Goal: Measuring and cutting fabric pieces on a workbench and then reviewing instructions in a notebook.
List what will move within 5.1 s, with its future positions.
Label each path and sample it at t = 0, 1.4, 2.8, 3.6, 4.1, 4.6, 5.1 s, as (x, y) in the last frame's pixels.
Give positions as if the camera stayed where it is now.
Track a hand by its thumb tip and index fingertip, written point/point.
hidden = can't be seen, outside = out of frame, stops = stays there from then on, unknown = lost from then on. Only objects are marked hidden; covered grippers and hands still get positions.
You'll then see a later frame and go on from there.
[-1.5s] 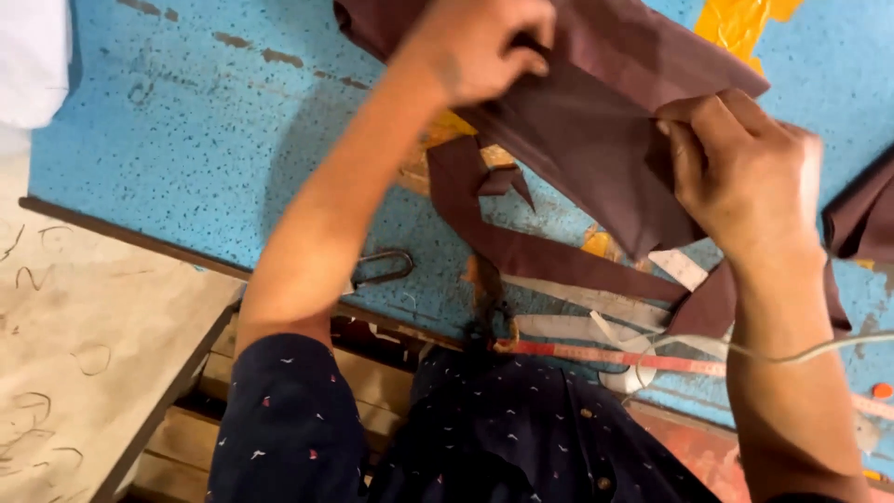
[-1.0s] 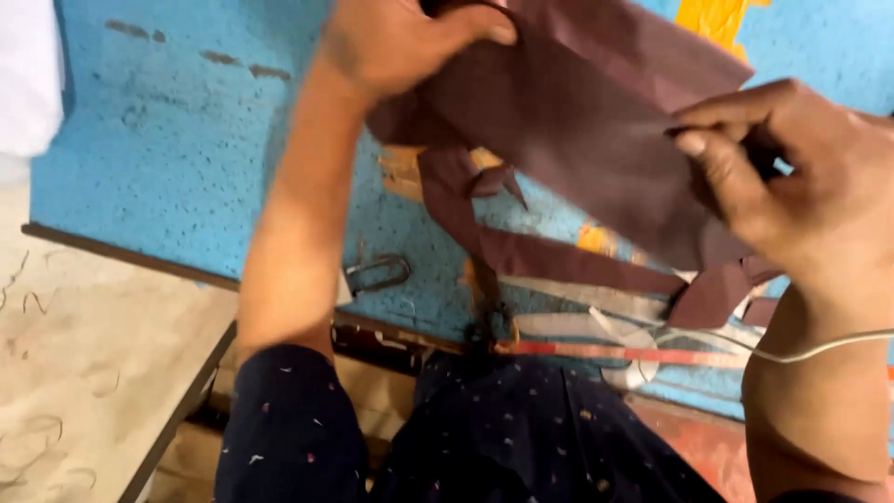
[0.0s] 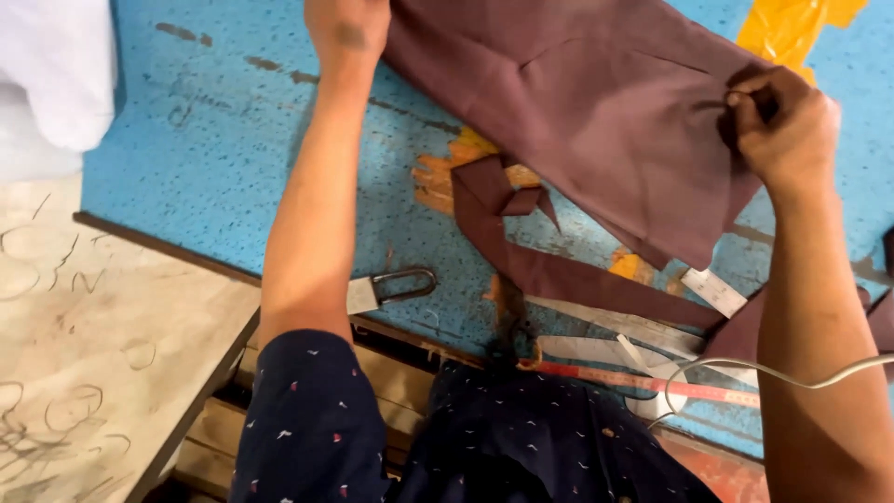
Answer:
folded brown fabric panel: (587, 105) (591, 119) (589, 103) (591, 101) (667, 118) (671, 149) (670, 160)
left hand: (387, 6)/(371, 6) (405, 44)/(331, 17) unknown
right hand: (741, 99)/(738, 92) (736, 103)/(727, 98) (567, 224)/(572, 155) (567, 226)/(575, 159) (566, 227)/(601, 169) (590, 285)/(613, 240) (586, 289)/(612, 242)

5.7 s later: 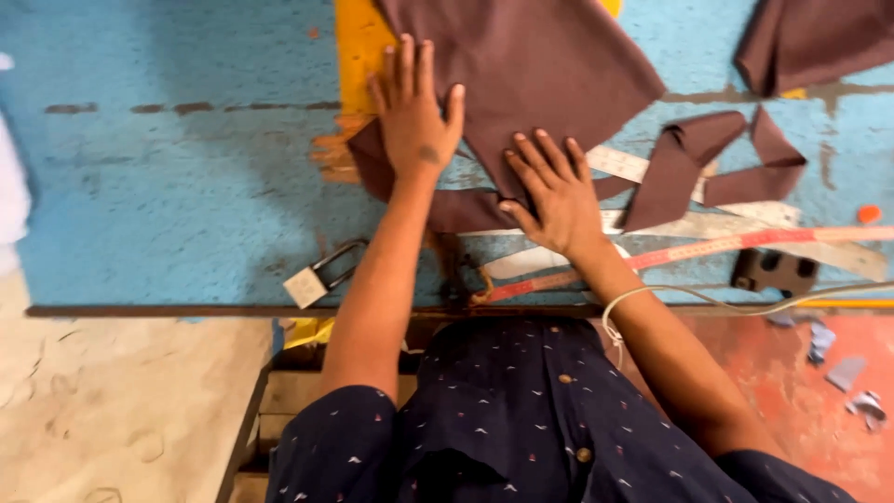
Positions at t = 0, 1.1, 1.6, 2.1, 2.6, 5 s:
folded brown fabric panel: (524, 56) (540, 105) (541, 75) (565, 24) stops
chalk-marked brown fabric piece: hidden hidden hidden outside outside (779, 125)
left hand: (459, 85)/(428, 39) (453, 117)/(420, 72) (532, 123)/(511, 65) (532, 107)/(510, 39) (554, 118)/(530, 55) unknown
right hand: (501, 202)/(508, 152) (535, 238)/(551, 189) (558, 213)/(565, 177) (671, 136)/(690, 107) outside (716, 161)/(811, 77)

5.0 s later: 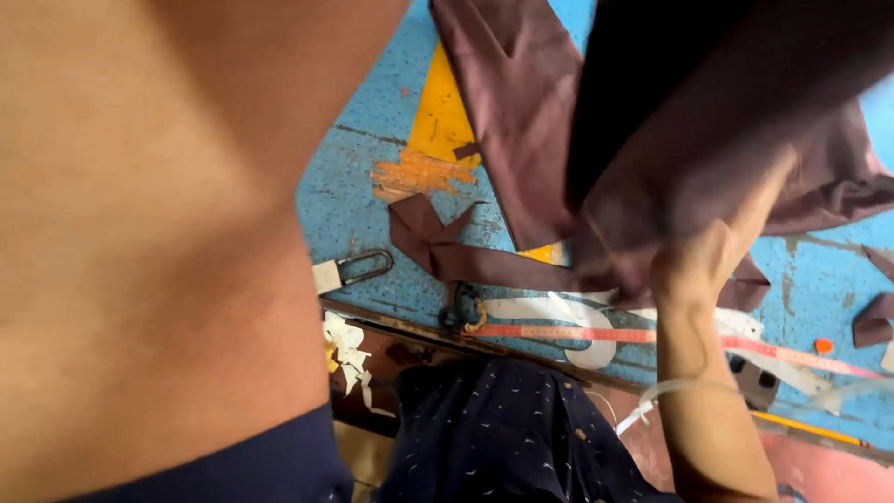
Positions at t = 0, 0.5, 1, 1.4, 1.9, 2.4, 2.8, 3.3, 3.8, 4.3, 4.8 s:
chalk-marked brown fabric piece: (698, 140) (602, 198) (543, 217) (523, 203) (514, 198) (516, 204) (513, 202) (519, 205) (523, 204) stops
right hand: (670, 181)/(729, 139) (630, 366)/(639, 328) (621, 349)/(608, 343) (618, 352)/(616, 345) (590, 253)/(603, 256) (609, 274)/(625, 274) (609, 269)/(625, 263) (613, 266)/(621, 262) (625, 261)/(636, 259) (630, 259)/(641, 254) (627, 253)/(638, 249)

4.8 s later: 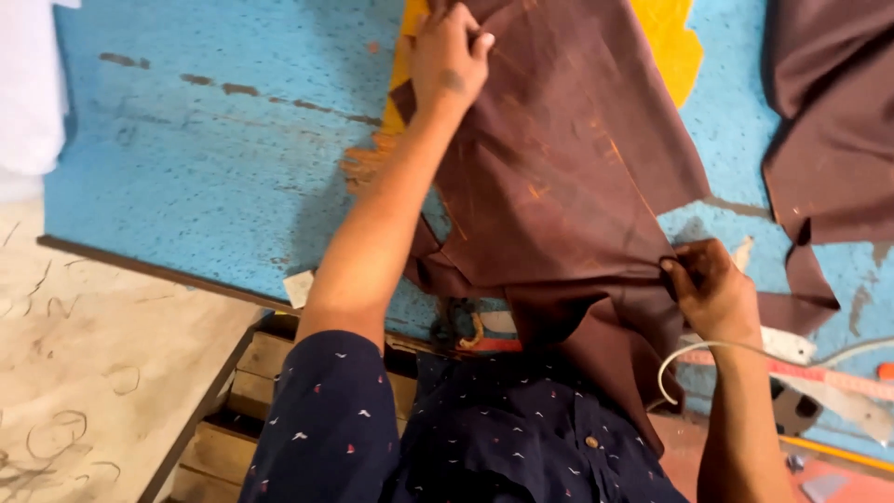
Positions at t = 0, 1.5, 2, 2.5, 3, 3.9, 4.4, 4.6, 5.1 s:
chalk-marked brown fabric piece: (545, 217) (540, 207) (544, 212) (546, 215) (565, 227) (549, 218) stops
left hand: (485, 36)/(473, 36) (446, 60)/(435, 70) (452, 59)/(439, 61) (448, 54)/(426, 48) (585, 142)/(576, 96) (557, 74)/(530, 12) (564, 80)/(535, 14) (567, 86)/(541, 20) (570, 83)/(547, 15)
right hand: (667, 266)/(682, 259) (662, 268)/(678, 257) (661, 268)/(679, 259) (667, 265)/(682, 256) (666, 266)/(684, 260) (662, 267)/(682, 258) (662, 268)/(681, 259) (663, 270)/(672, 266) (678, 167)/(711, 154)

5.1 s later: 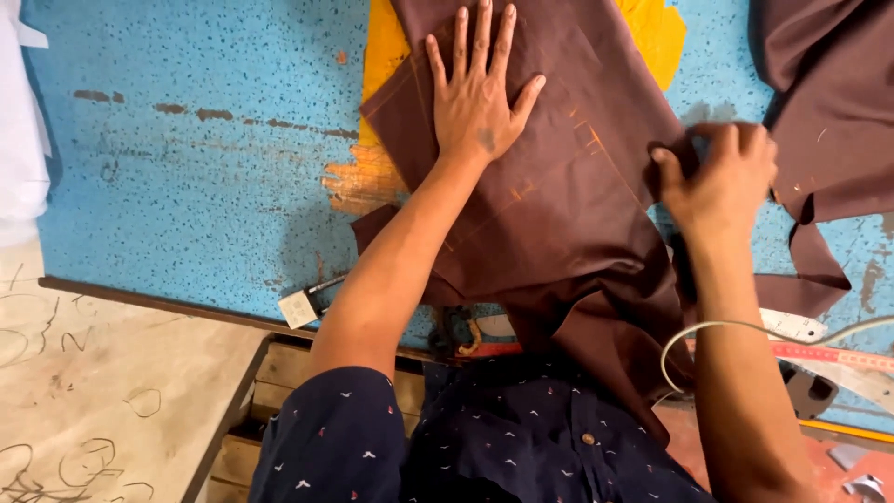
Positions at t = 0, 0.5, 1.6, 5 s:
folded brown fabric panel: (615, 77) (551, 69) (633, 131) (633, 131)
right hand: (662, 152)/(696, 136) (590, 176)/(590, 162) (768, 214)/(774, 199) (463, 369)/(465, 340)

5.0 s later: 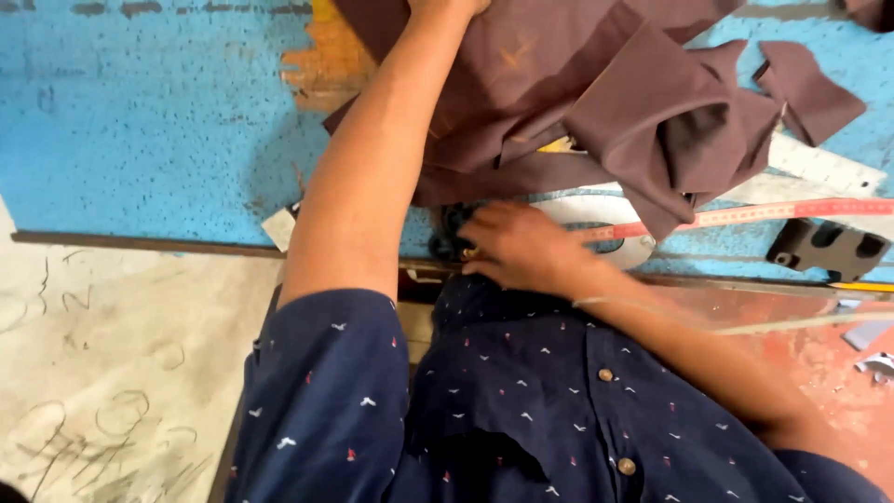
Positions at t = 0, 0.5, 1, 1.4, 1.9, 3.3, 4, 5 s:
black tailor's scissors: (451, 233) (444, 230) (470, 220) (567, 206) (696, 133) (704, 172) (699, 172) outside
red and white measuring tape: (733, 215) (733, 215) (733, 215) (733, 215) (733, 215) (733, 215) (733, 215) (766, 202)
right hand: (466, 270)/(465, 238) (451, 239)/(444, 225) (470, 231)/(467, 207) (582, 234)/(583, 214) (752, 183)/(752, 187) (757, 219)/(732, 213) (755, 220)/(737, 215) outside

